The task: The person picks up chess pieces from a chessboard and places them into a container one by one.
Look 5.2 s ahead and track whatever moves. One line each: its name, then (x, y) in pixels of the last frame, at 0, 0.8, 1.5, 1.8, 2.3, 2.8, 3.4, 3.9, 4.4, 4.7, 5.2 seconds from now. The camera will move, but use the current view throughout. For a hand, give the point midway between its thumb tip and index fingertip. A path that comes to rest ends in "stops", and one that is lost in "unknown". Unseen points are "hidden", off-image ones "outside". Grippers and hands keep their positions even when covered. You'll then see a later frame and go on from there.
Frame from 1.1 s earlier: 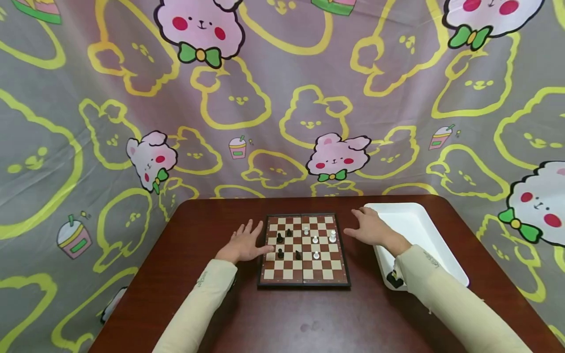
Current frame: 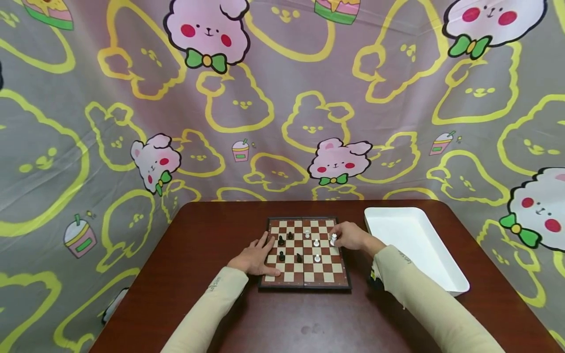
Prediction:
white chess piece: (334, 239) (335, 238) (346, 226) (356, 223) (377, 217) (388, 222) (396, 226) (395, 226) (393, 234) stops
right hand: (331, 243) (332, 242) (343, 230) (353, 226) (372, 222) (385, 226) (393, 230) (395, 230) (388, 224) (377, 224) (357, 227)

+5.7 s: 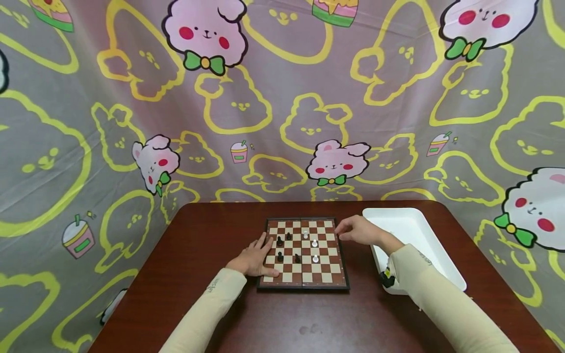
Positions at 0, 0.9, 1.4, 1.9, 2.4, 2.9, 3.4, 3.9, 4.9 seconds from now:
white chess piece: (315, 243) (315, 243) (314, 243) (314, 242) (317, 241) (329, 231) (347, 224) (365, 219) (377, 237)
right hand: (337, 236) (317, 240) (313, 243) (313, 245) (316, 243) (328, 233) (346, 225) (364, 221) (382, 225)

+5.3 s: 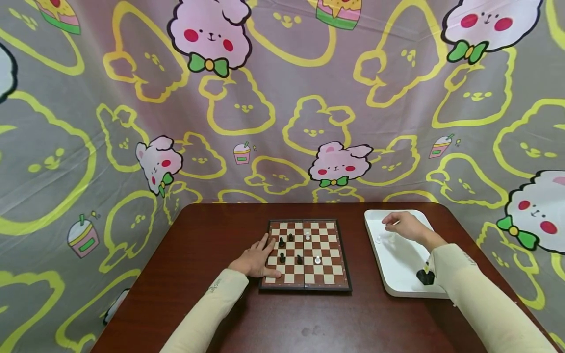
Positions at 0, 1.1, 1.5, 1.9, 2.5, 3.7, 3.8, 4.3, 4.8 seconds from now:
white chess piece: (318, 261) (318, 261) (318, 261) (318, 261) (318, 261) (316, 260) (316, 260) (322, 254) (334, 246)
right hand: (384, 226) (352, 233) (338, 241) (330, 247) (320, 258) (315, 264) (315, 263) (320, 257) (331, 250)

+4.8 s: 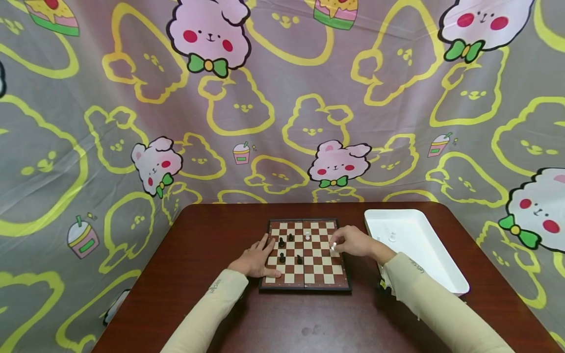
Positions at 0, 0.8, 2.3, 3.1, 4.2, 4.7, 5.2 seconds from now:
white chess piece: (334, 246) (355, 233) (386, 242) stops
right hand: (331, 249) (353, 235) (391, 233) (374, 231) (335, 236) (323, 238) (310, 236)

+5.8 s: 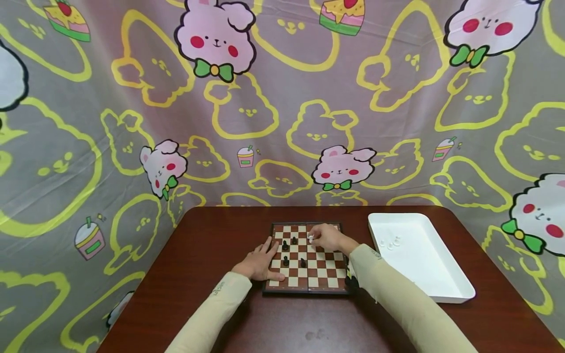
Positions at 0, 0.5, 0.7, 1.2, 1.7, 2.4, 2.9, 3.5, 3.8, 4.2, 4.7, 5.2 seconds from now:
white chess piece: (312, 239) (311, 240) (315, 237) (335, 231) (365, 227) (399, 233) (397, 248) stops
right hand: (309, 241) (309, 242) (312, 241) (333, 232) (364, 228) (399, 234) (400, 235) (362, 234) (342, 239) (319, 251) (302, 261) (299, 266)

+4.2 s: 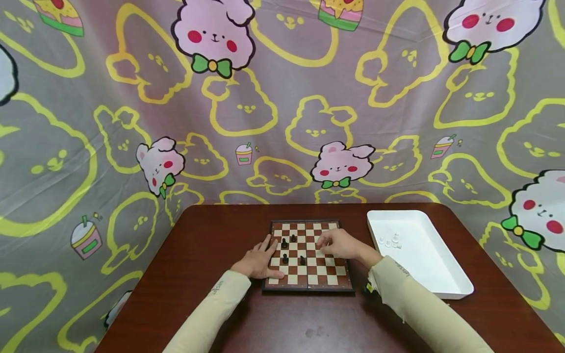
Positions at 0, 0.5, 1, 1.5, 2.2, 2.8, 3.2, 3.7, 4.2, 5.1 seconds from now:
black chess piece: (303, 261) (303, 261) (300, 259) (310, 255) (358, 239) (392, 237) (400, 241) (403, 259) stops
right hand: (319, 249) (302, 259) (299, 265) (309, 257) (356, 241) (390, 240) (398, 245) (395, 241) (368, 237) (306, 252)

